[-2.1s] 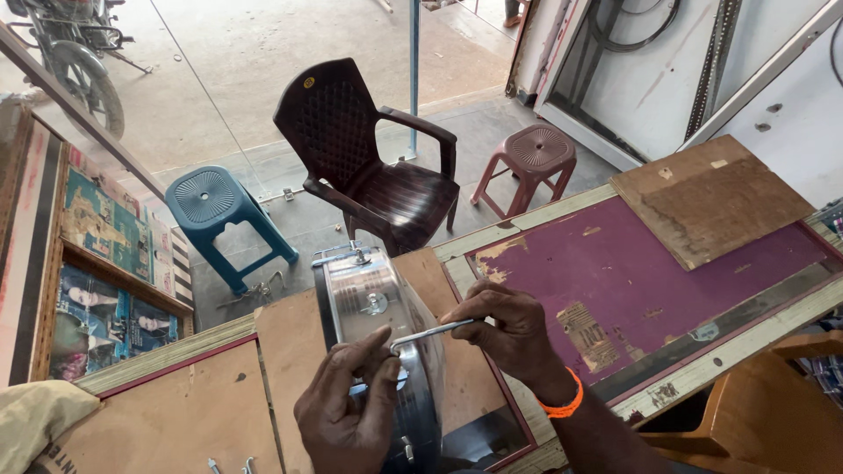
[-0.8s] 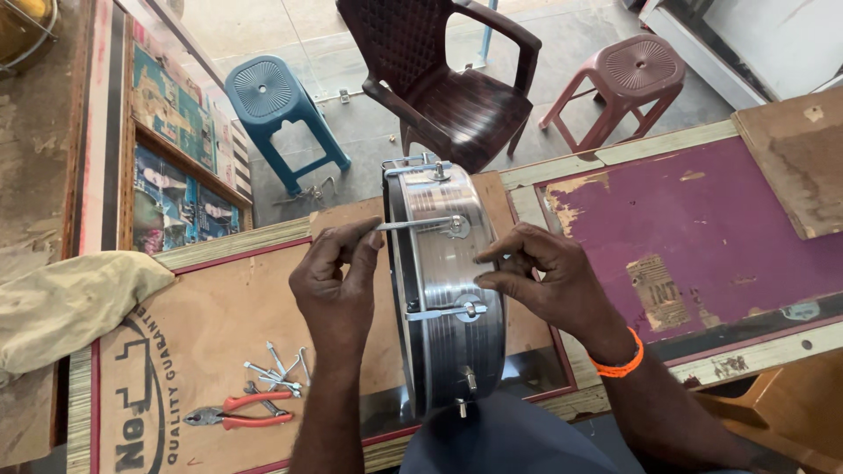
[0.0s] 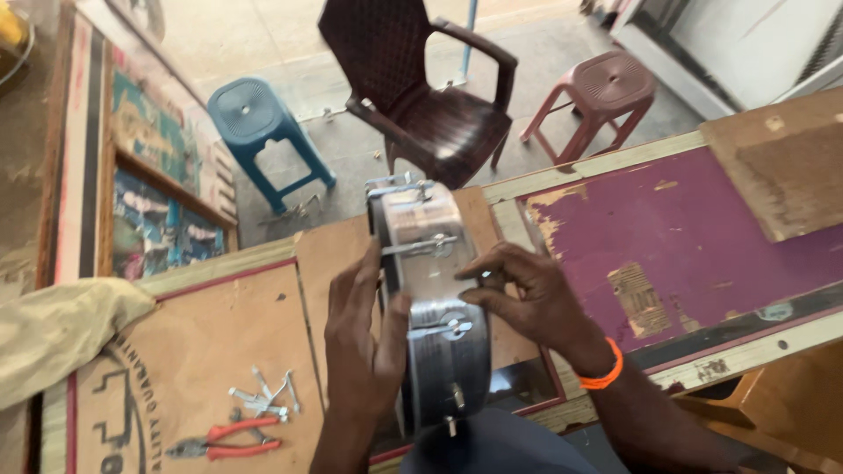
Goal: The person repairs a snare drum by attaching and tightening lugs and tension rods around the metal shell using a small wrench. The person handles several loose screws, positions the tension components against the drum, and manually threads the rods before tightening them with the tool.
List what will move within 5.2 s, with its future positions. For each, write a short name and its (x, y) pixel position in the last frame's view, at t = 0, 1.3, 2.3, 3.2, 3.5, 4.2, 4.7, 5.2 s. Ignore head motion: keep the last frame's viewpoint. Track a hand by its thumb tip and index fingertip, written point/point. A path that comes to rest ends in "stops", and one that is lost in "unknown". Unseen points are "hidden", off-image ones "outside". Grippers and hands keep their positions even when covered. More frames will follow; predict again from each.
left hand: (399, 296)/(375, 247) (406, 308)/(362, 250) (411, 310)/(371, 255) (412, 319)/(368, 261) (411, 316)/(367, 261) (406, 318)/(366, 262) (416, 313)/(382, 260) (405, 310)/(367, 257)
right hand: (464, 302)/(463, 277) (457, 248)/(455, 232) (455, 254)/(456, 233) (481, 247)/(464, 238) (493, 247)/(461, 235) (487, 247)/(451, 238) (500, 246)/(461, 241) (494, 244)/(461, 235)

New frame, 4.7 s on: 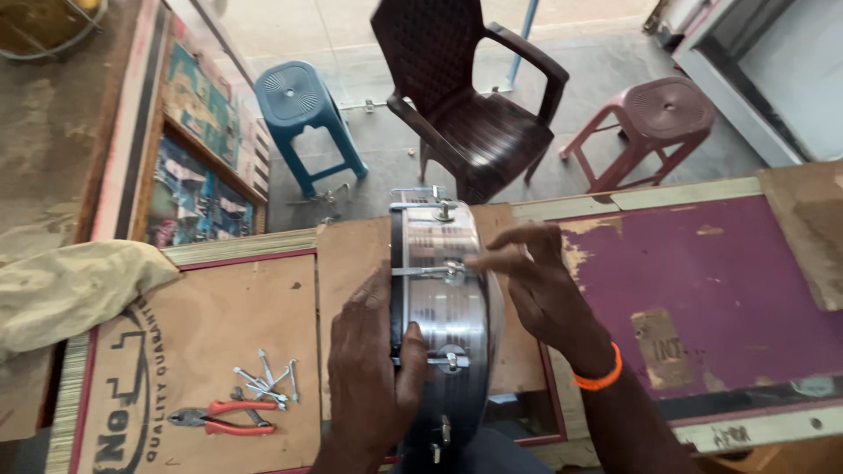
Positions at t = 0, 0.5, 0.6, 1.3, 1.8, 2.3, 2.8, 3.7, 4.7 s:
chrome snare drum: (441, 323) (437, 317) (437, 316) (434, 323) (437, 321) (440, 316) (443, 316) (442, 325) (412, 310)
hooked metal tension rod: (427, 271) (419, 268) (417, 267) (427, 264) (427, 262) (425, 267) (427, 270) (426, 262) (413, 218)
left hand: (411, 331)/(385, 270) (401, 325)/(371, 263) (399, 326)/(371, 264) (409, 324)/(378, 260) (410, 324)/(381, 258) (409, 328)/(379, 264) (411, 329)/(381, 266) (413, 320)/(386, 258) (391, 365)/(357, 323)
right hand: (511, 274)/(471, 263) (506, 272)/(472, 258) (504, 269)/(467, 252) (520, 265)/(465, 247) (456, 272)/(475, 257) (447, 279)/(470, 269) (454, 281)/(478, 278) (451, 273)/(474, 255) (431, 339)/(448, 322)

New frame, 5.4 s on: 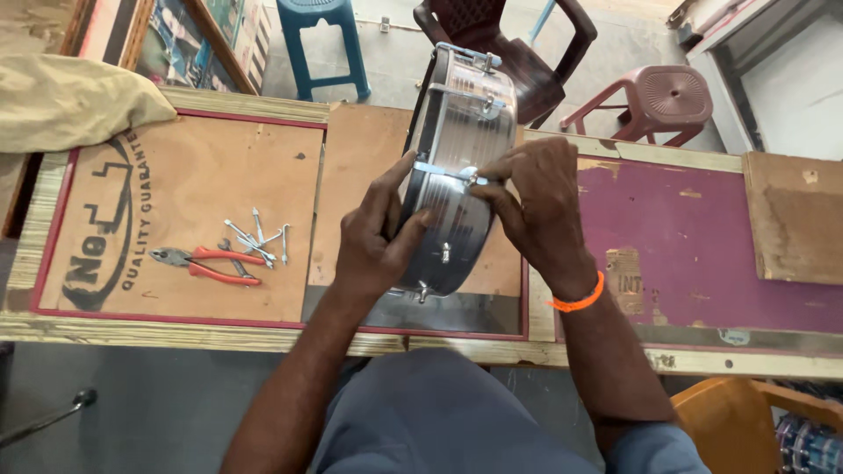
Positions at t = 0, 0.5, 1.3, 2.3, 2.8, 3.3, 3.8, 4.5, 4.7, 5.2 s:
chrome snare drum: (456, 171) (428, 230) (428, 212) (438, 210) (423, 216) (412, 190) (444, 181) (443, 181) (431, 180) (429, 190)
hooked metal tension rod: hidden hidden hidden hidden hidden hidden hidden (308, 171) (414, 200) (469, 167)
left hand: (428, 213)/(407, 152) (421, 171)/(419, 123) (421, 181)/(420, 110) (421, 183)/(438, 118) (406, 198)/(415, 130) (270, 220)/(287, 199) (274, 234)/(282, 223) (312, 183)/(307, 163) (424, 208)/(421, 180) (408, 222)/(382, 162)
right hand: (470, 187)/(487, 178) (477, 159)/(496, 148) (511, 148)/(521, 148) (508, 154)/(517, 159) (506, 157)/(508, 166) (467, 147)/(482, 121) (514, 134)/(517, 131) (527, 141)/(542, 115) (514, 187)/(529, 155) (480, 186)/(480, 162)

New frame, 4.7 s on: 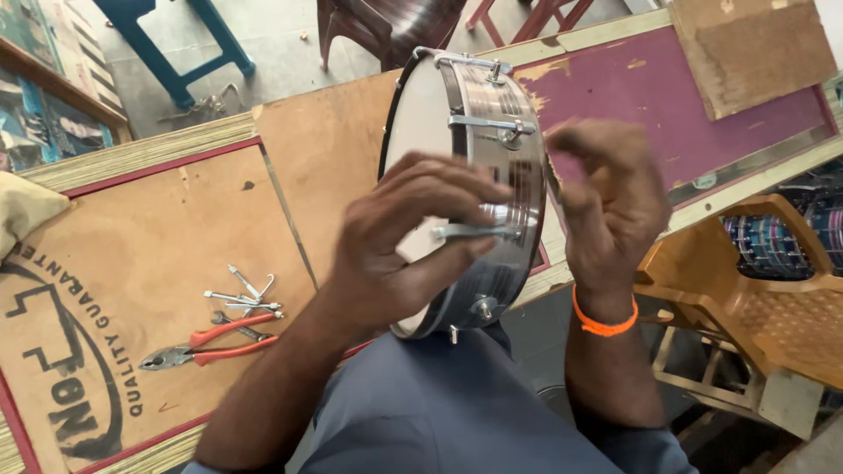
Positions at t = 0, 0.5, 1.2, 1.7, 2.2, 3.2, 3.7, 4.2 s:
chrome snare drum: (461, 191) (458, 200) (453, 190) (447, 189) (451, 189) (445, 184) (456, 174) (457, 179)
hooked metal tension rod: (472, 232) (500, 165) (510, 223) (497, 211) (499, 204) (511, 231) (478, 226) (461, 232)
left hand: (480, 234)/(477, 210) (446, 240)/(395, 186) (419, 235)/(404, 202) (425, 238)/(410, 201) (427, 238)/(411, 200) (438, 250)/(416, 195) (435, 239)/(440, 215) (426, 233)/(425, 220)
right hand: (562, 174)/(565, 133) (520, 182)/(510, 156) (542, 215)/(526, 205) (521, 200)/(506, 193) (519, 197)/(491, 181) (526, 241)/(536, 214) (529, 242)/(530, 203) (495, 238)/(498, 211)

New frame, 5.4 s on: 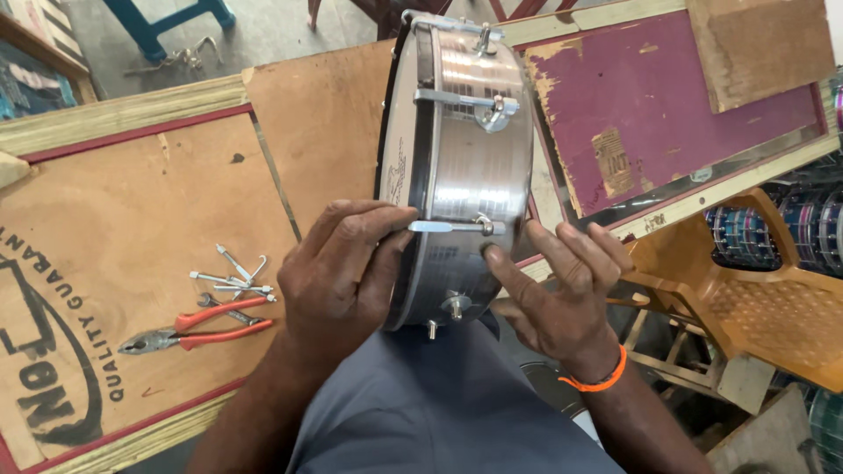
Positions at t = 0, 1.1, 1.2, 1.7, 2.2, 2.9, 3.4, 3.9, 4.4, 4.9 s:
chrome snare drum: (456, 171) (450, 173) (452, 171) (453, 171) (456, 176) (454, 170) (457, 174) (461, 185) (459, 197) (452, 191)
hooked metal tension rod: (452, 226) (450, 230) (452, 230) (451, 232) (458, 233) (448, 225) (460, 237) (466, 230) (471, 235) (443, 225)
left hand: (404, 227)/(406, 211) (404, 227)/(404, 214) (400, 227)/(400, 214) (398, 233)/(401, 221) (429, 225)/(399, 238) (391, 208)/(400, 252) (430, 226)/(408, 254) (435, 221)/(397, 248) (436, 224)/(394, 253) (400, 207)/(384, 247)
right hand: (489, 312)/(491, 250) (513, 260)/(529, 227) (500, 248)/(514, 219) (490, 235)/(500, 215) (490, 239)/(501, 220) (492, 234)/(501, 217) (493, 240)/(503, 224) (503, 242)/(514, 223) (498, 256)/(516, 229) (480, 254)/(514, 214)

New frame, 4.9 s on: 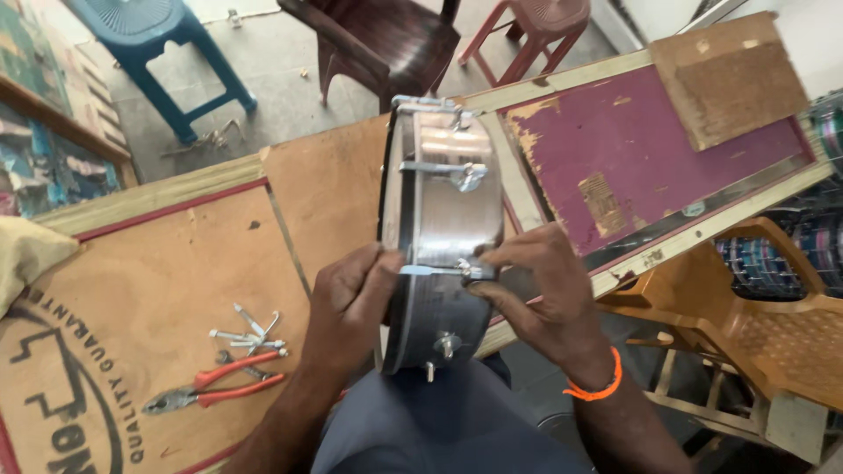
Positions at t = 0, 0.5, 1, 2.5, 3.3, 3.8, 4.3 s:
left hand: (398, 258)/(387, 294) (400, 266)/(389, 298) (404, 266)/(386, 305) (410, 259)/(389, 295) (413, 273)/(392, 304) (428, 313)/(391, 280) (419, 290)/(395, 250)
right hand: (472, 292)/(495, 254) (470, 298)/(494, 262) (483, 286)/(489, 263) (475, 283)/(478, 259) (477, 295)/(497, 280) (474, 299)/(490, 273) (473, 297)/(481, 265)

